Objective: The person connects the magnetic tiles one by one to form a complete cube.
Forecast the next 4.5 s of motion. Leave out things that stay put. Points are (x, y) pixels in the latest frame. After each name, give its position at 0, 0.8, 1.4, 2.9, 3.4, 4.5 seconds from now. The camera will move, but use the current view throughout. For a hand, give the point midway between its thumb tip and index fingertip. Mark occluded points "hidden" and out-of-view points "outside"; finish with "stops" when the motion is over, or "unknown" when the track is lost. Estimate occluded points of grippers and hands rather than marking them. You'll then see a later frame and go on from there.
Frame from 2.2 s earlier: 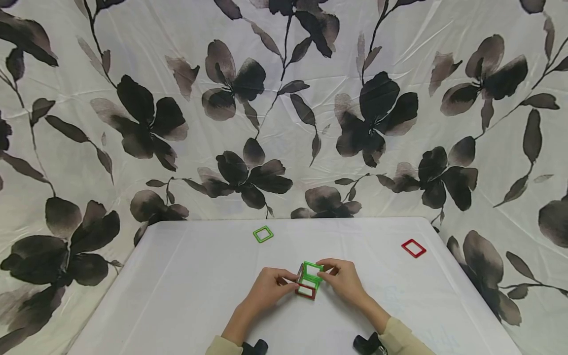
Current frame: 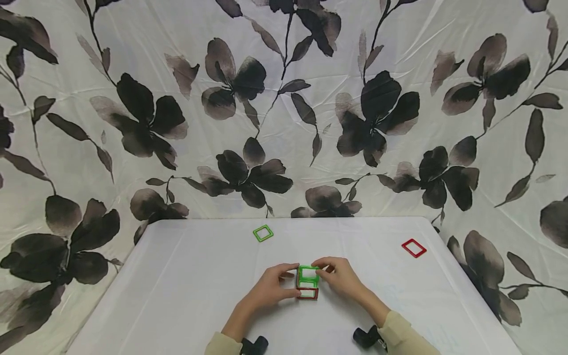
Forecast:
red square magnetic tile: (414, 248) (414, 248) (414, 248) (414, 248) (414, 248) (389, 244)
right hand: (306, 267) (303, 267) (319, 259) (410, 253) (411, 253) (383, 247)

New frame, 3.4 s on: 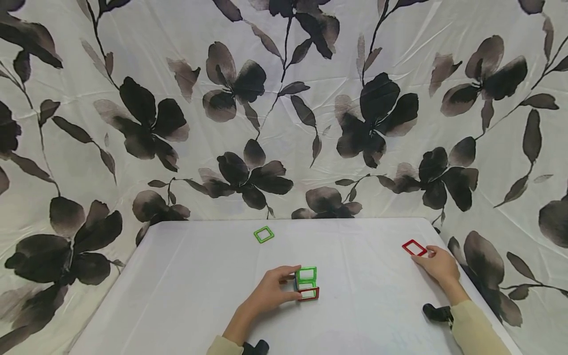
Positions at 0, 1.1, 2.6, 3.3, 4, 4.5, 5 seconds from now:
red square magnetic tile: (414, 248) (389, 244) (352, 273) (344, 278) (337, 278) (328, 280) (322, 281)
right hand: (411, 254) (384, 248) (347, 268) (341, 278) (328, 282) (319, 284) (315, 286)

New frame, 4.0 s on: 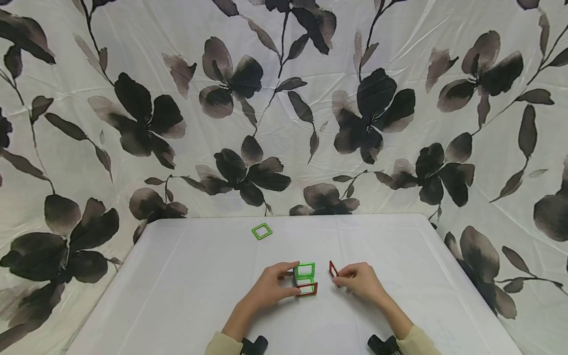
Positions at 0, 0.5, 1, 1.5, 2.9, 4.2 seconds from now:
red square magnetic tile: (335, 273) (326, 275) (320, 277) (318, 279) stops
right hand: (326, 277) (318, 280) (313, 281) (310, 284) (309, 282) (302, 276)

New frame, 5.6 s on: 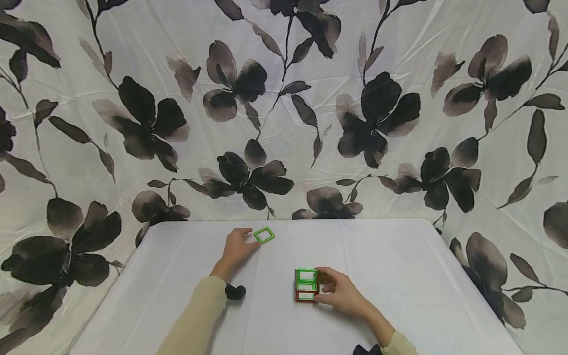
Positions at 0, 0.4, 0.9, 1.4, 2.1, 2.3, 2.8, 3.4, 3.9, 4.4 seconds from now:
lime green square magnetic tile: (264, 235) (265, 235) (264, 236) (268, 239) (271, 248) (274, 251) (286, 260) (295, 266) (303, 272) (307, 276)
left hand: (248, 235) (251, 235) (251, 238) (255, 240) (258, 249) (260, 252) (270, 261) (280, 266) (287, 272) (291, 275)

